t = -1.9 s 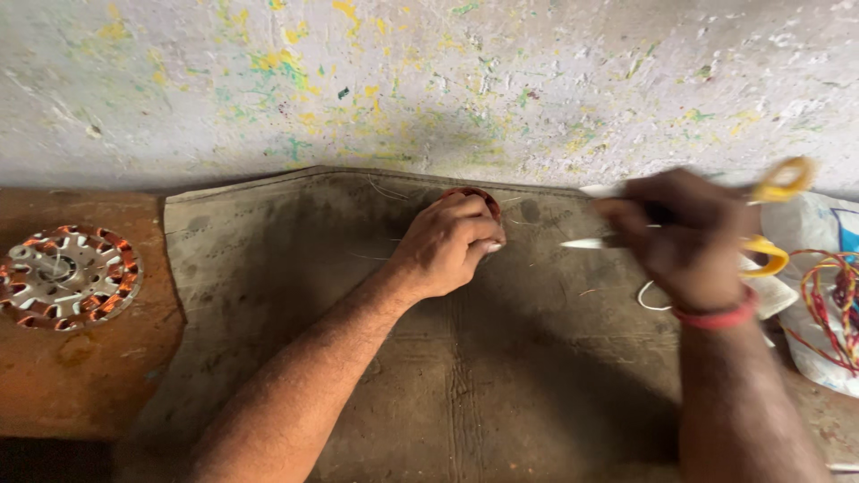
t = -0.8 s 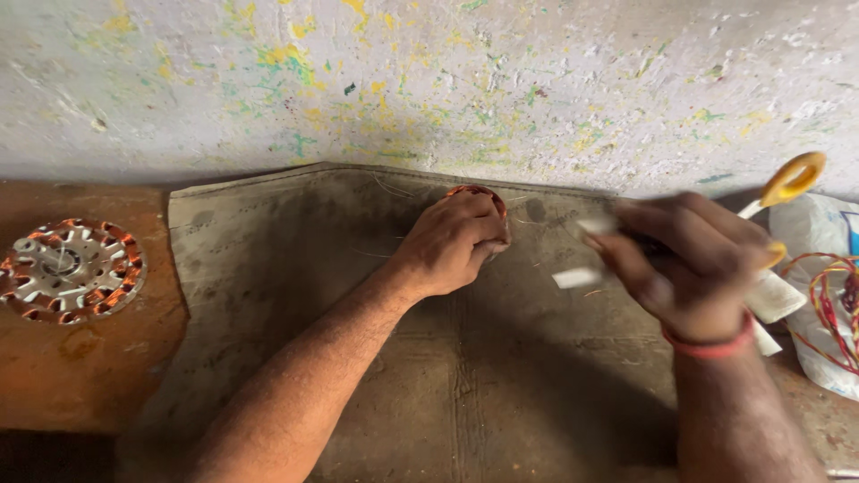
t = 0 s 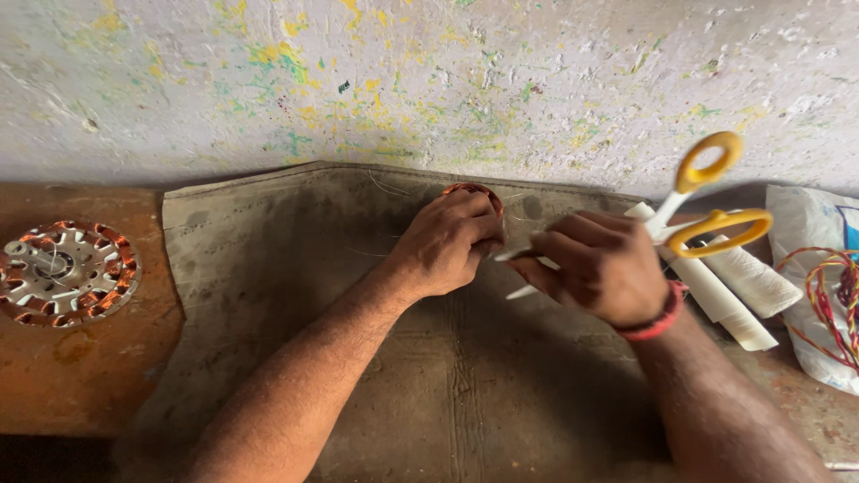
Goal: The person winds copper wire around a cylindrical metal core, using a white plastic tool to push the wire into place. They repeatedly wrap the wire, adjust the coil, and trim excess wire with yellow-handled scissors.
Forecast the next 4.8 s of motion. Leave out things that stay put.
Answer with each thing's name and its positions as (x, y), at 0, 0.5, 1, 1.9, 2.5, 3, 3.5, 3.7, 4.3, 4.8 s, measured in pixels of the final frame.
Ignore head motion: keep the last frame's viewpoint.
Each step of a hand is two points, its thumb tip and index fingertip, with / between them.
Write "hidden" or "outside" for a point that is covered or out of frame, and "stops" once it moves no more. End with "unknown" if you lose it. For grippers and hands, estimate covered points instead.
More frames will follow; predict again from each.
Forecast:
yellow-handled scissors: (654, 232) (666, 252) (646, 249) (701, 238) (684, 237) (710, 227) (661, 229) (667, 223) (637, 236) (637, 239)
right hand: (521, 263)/(540, 250) (539, 237)/(555, 232) (515, 254)/(545, 248) (588, 207)/(615, 207) (573, 210)/(596, 213) (567, 219)/(592, 213) (528, 247)/(560, 240) (536, 245)/(563, 236) (514, 265)/(538, 255) (514, 263)/(538, 255)

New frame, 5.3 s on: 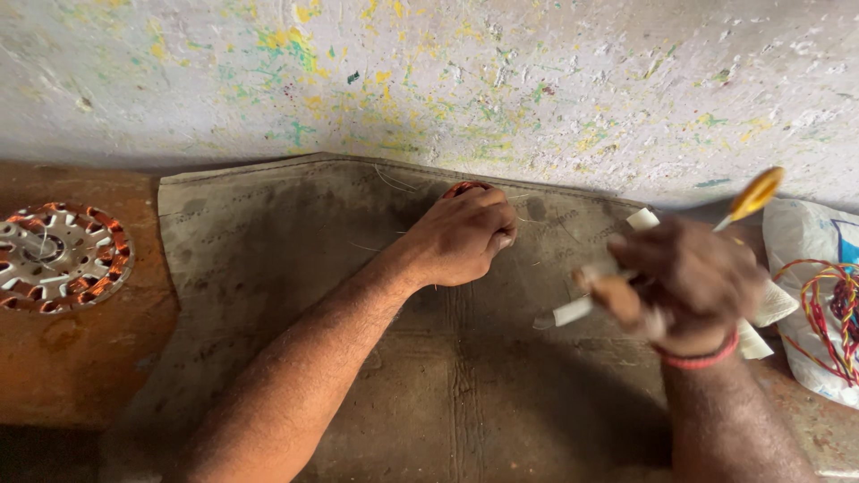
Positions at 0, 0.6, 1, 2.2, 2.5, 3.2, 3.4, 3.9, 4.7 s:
yellow-handled scissors: (705, 244) (647, 248) (662, 246) (624, 293) (657, 268) (664, 259) (709, 262) (626, 296) (675, 272)
left hand: (503, 237)/(500, 242) (497, 235)/(498, 236) (500, 238)/(502, 236) (506, 248)/(507, 240) (505, 243)/(513, 235) (501, 245)/(507, 239) (507, 246)/(501, 242) (505, 259)/(500, 246) (509, 253)/(508, 245)
right hand: (571, 253)/(606, 247) (515, 259)/(546, 253) (520, 262)/(554, 257) (548, 272)/(553, 262) (532, 258)/(549, 248) (522, 259)/(540, 254) (552, 270)/(573, 264) (556, 253)/(567, 242) (541, 257)/(544, 244)

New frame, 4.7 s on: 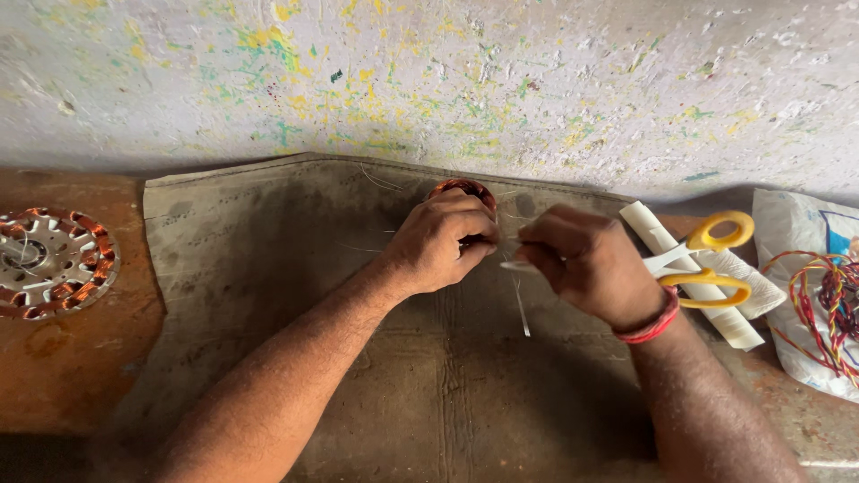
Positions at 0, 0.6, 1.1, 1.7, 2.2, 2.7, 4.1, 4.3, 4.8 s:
yellow-handled scissors: (655, 266) (640, 264) (694, 268) (601, 290) (639, 267) (645, 257) (649, 251) (690, 255) (641, 285)
right hand: (522, 254)/(525, 241) (503, 261)/(515, 253) (568, 312)/(572, 299) (545, 243)/(558, 244) (517, 254)/(532, 245) (504, 254)/(525, 252) (507, 265)/(523, 260) (532, 287)/(554, 282) (509, 260)/(529, 252)

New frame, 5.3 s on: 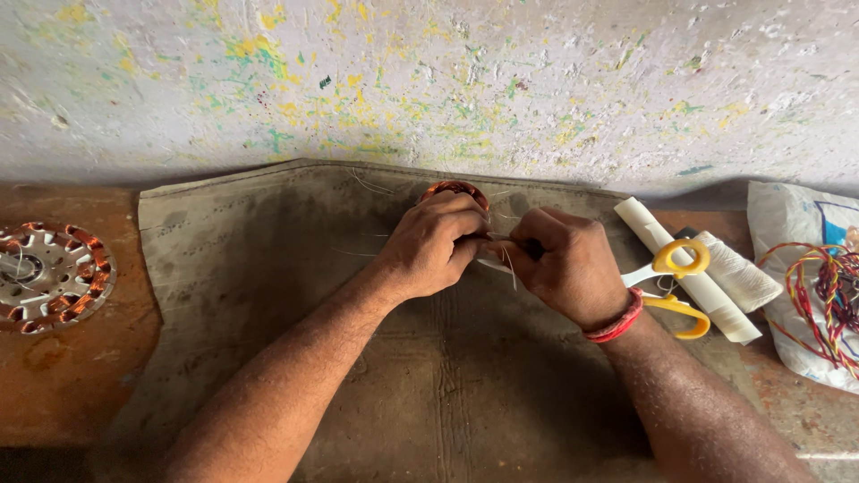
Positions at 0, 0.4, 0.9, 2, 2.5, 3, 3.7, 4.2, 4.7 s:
yellow-handled scissors: (631, 283) (636, 280) (623, 258) (675, 248) (630, 246) (633, 252) (655, 265) (643, 273) (620, 274)
small cylindrical core with copper windings: (455, 204) (454, 203) (453, 207) (445, 204) stops
right hand: (496, 249)/(523, 246) (503, 240)/(526, 242) (603, 185)/(623, 197) (533, 247)/(538, 232) (526, 253)/(507, 238) (511, 260)/(513, 245) (512, 284)/(521, 274) (519, 251)/(532, 242) (500, 258)/(501, 243)

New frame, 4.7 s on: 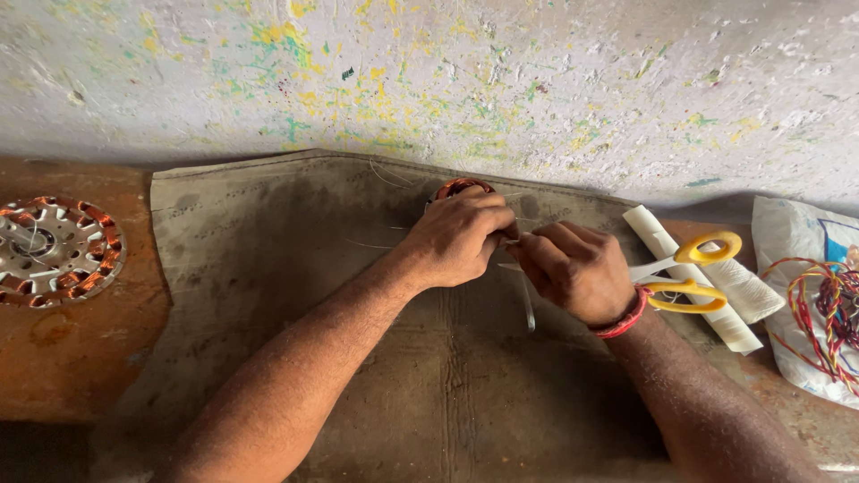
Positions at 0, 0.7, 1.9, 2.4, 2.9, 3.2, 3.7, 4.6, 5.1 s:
yellow-handled scissors: (639, 276) (669, 298) (649, 283) (687, 305) (642, 299) (637, 303) (621, 296) (703, 281) (628, 274)
small cylindrical core with copper windings: (463, 201) (463, 202) (470, 200) (471, 201) (484, 205) (484, 205) (488, 203) (475, 201) (475, 201)
left hand: (494, 240)/(501, 236) (503, 237)/(505, 241) (507, 239)/(504, 236) (506, 227)/(498, 227) (538, 257)/(538, 251) (486, 231)/(486, 221) (494, 243)/(501, 232) (498, 245)/(503, 240) (495, 247)/(506, 241)
right hand: (518, 256)/(520, 241) (649, 258)/(658, 273) (553, 238)/(571, 228) (566, 240)/(580, 236) (532, 251)/(542, 242) (524, 250)/(544, 245) (510, 249)/(526, 245) (581, 225)/(592, 224) (503, 258)/(515, 249)

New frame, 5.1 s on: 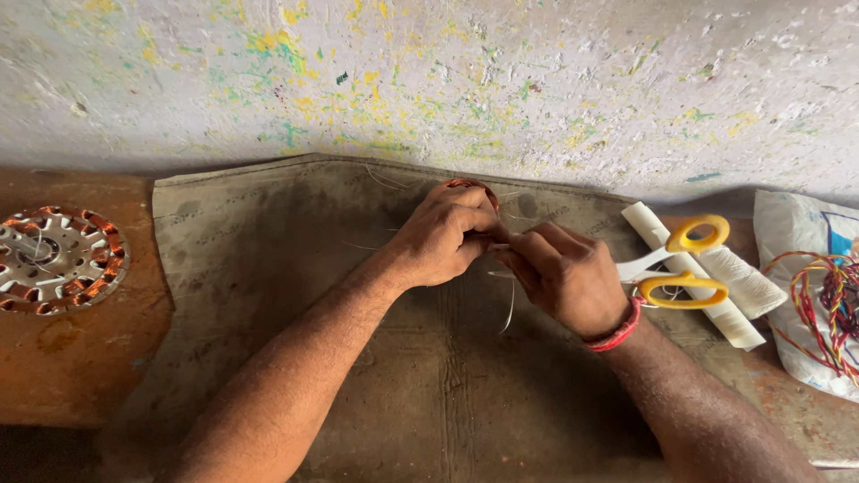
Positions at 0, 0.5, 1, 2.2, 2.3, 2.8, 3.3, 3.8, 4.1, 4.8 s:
yellow-handled scissors: (628, 272) (697, 275) (668, 284) (674, 285) (654, 287) (629, 282) (718, 280) (644, 307) (644, 313) (675, 311)
small cylindrical core with copper windings: (466, 203) (463, 202) (472, 209) (462, 203) (463, 203) (466, 203) (463, 202) (476, 212) (477, 211) (490, 208)
left hand: (495, 247)/(506, 240) (500, 250)/(498, 247) (482, 237)/(496, 228) (494, 245)/(499, 242) (492, 245)/(497, 243) (491, 246)/(497, 244) (492, 238)/(495, 239) (489, 268)/(487, 213) (500, 248)/(478, 225) (492, 254)/(505, 180)
right hand: (502, 257)/(514, 248) (553, 269)/(573, 263) (538, 247)/(556, 240) (542, 247)/(561, 240) (526, 253)/(544, 245) (505, 258)/(518, 255) (618, 213)/(640, 218) (552, 267)/(573, 261) (549, 269)/(572, 262) (527, 254)/(537, 239)

